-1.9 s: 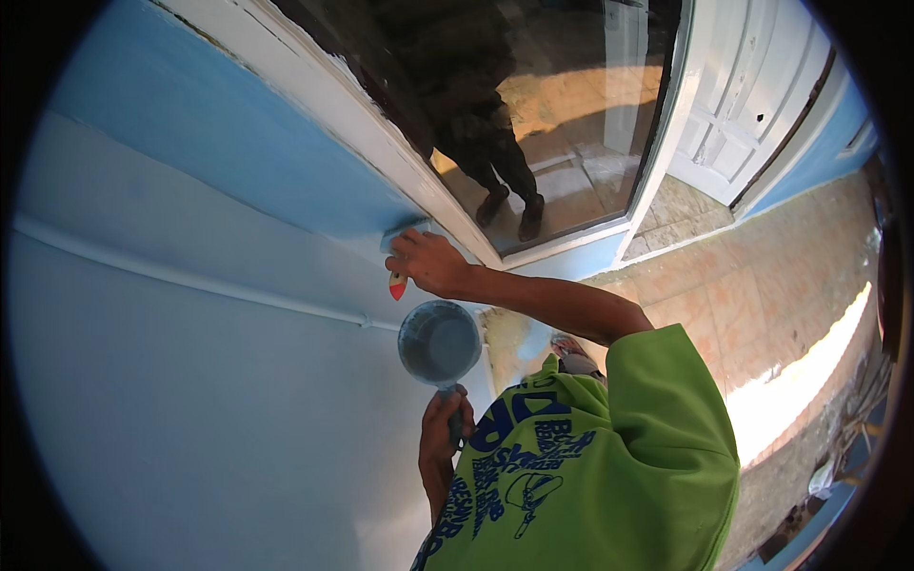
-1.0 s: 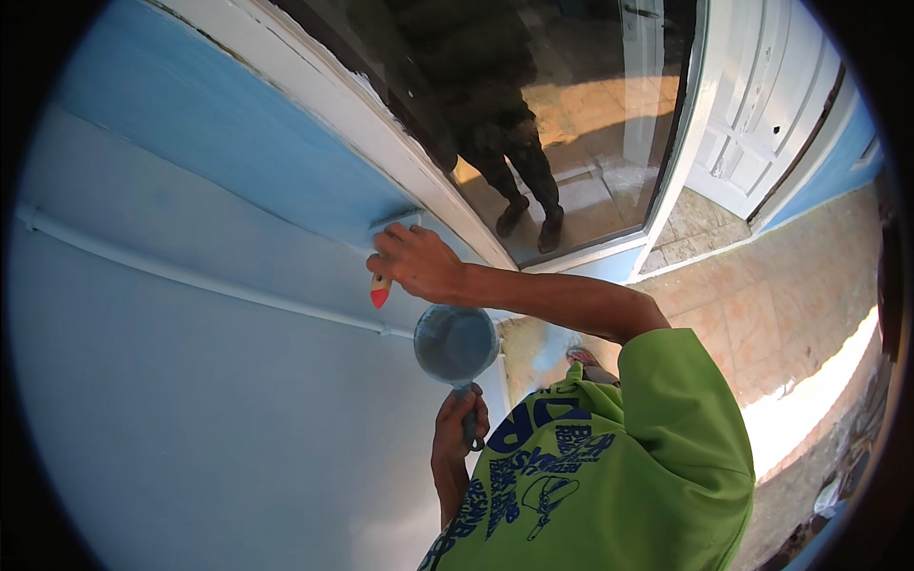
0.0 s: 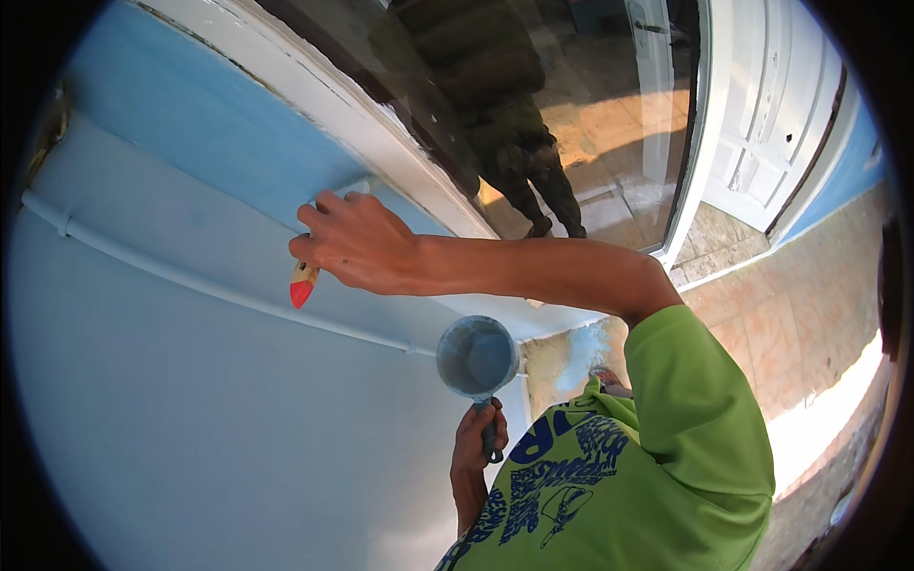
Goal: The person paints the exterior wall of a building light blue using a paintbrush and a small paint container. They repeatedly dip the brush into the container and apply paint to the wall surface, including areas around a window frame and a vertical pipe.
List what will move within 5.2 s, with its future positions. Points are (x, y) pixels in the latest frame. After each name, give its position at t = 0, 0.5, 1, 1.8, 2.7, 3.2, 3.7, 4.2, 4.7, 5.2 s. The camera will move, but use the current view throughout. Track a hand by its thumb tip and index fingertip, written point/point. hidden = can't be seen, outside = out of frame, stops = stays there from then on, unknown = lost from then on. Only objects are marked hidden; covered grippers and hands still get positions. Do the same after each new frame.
paintbrush with red-tipped wooden handle: (317, 240) (438, 323) (497, 326) (490, 313) (550, 325) (524, 302) (474, 289) (467, 291) (446, 281) (488, 312)
small blue paint container with handle: (477, 360) (470, 375) (476, 401) (478, 394) (524, 384) (545, 354) stops
left hand: (488, 406)/(497, 404) (486, 410)/(497, 409) (489, 442)/(496, 443) (490, 436)/(498, 436) (535, 408)/(540, 407) (554, 376)/(557, 379) stops
right hand: (323, 255)/(332, 251) (448, 340)/(428, 335) (505, 336)/(491, 333) (492, 322)/(485, 312) (555, 323)/(555, 313) (527, 307)/(528, 292) (476, 296)/(469, 284) (468, 296)/(461, 288) (454, 284)/(448, 277) (497, 313)/(481, 318)

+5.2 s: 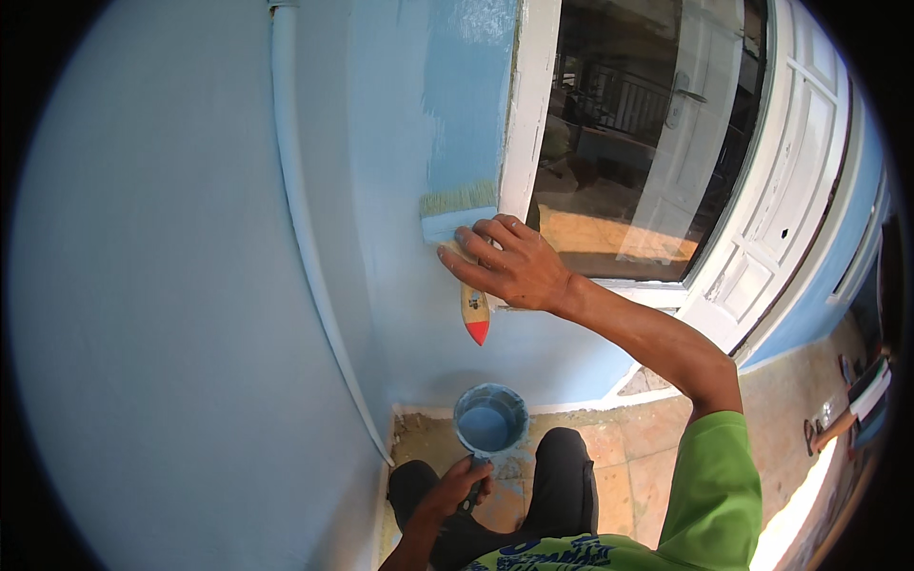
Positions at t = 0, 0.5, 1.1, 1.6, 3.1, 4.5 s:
paintbrush with red-tipped wooden handle: (467, 250) (523, 85) (564, 114) (563, 103) (517, 134) hidden
right hand: (477, 264)/(447, 254) (513, 93)/(516, 65) (565, 114)/(573, 98) (560, 107)/(576, 88) (508, 136)/(517, 118) outside

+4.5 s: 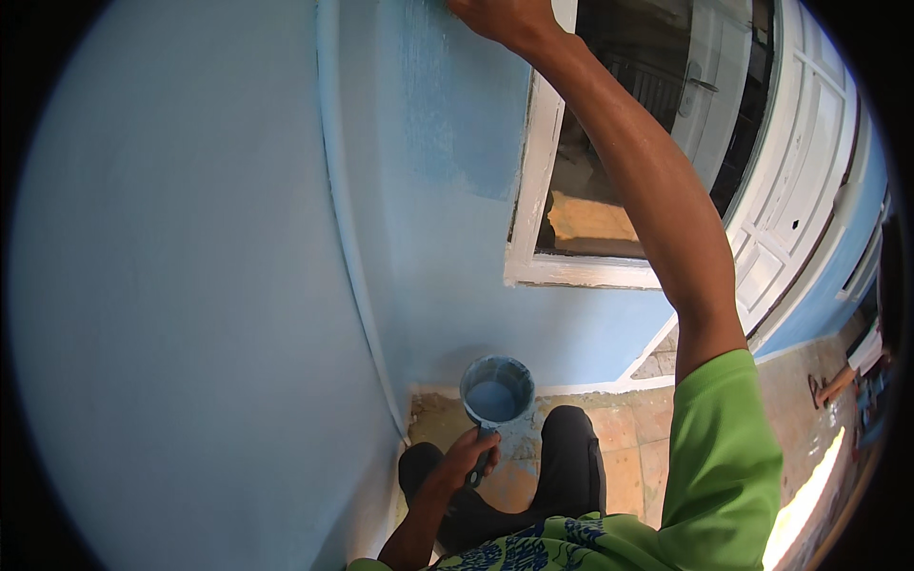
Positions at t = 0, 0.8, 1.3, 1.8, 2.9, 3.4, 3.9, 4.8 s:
paintbrush with red-tipped wooden handle: hidden (521, 341) (498, 378) (510, 377) (448, 94) (455, 125) outside (441, 29)
small blue paint container with handle: (497, 393) (493, 397) (491, 395) (491, 392) (474, 333) (500, 363) (497, 363) (509, 372)
left hand: (496, 435)/(498, 442) (496, 437)/(498, 442) (502, 436)/(503, 443) (500, 433)/(501, 442) (486, 387)/(486, 400) (504, 411)/(507, 422) (501, 410)/(502, 418) (508, 418)/(510, 426)
right hand: outside (518, 342)/(518, 330) (498, 384)/(503, 380) (511, 379)/(510, 368) (444, 95)/(461, 76) (451, 132)/(458, 110) outside (435, 26)/(449, 8)

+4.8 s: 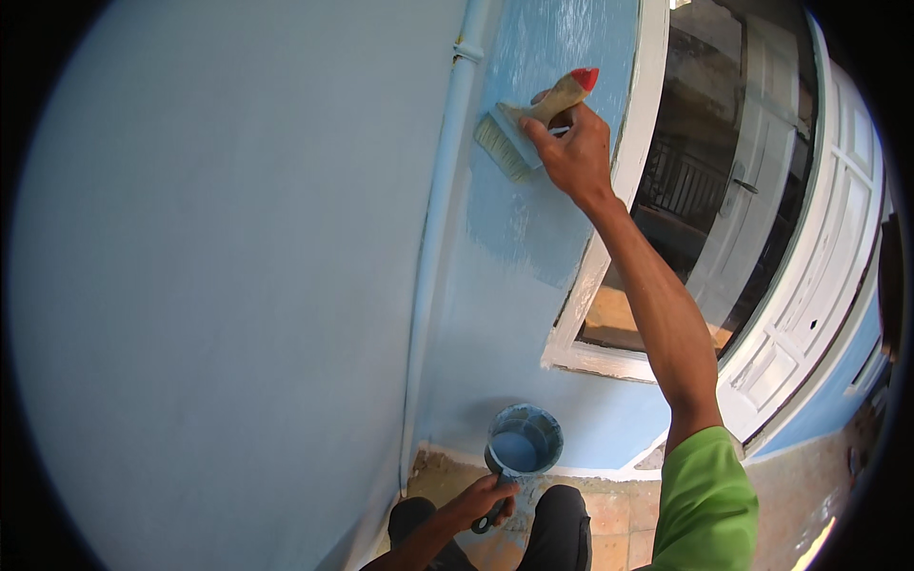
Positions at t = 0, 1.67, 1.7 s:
paintbrush with red-tipped wooden handle: (530, 123) (502, 202) (496, 225)
right hand: (526, 120)/(539, 104) (511, 209)/(496, 199) (504, 242)/(491, 232)

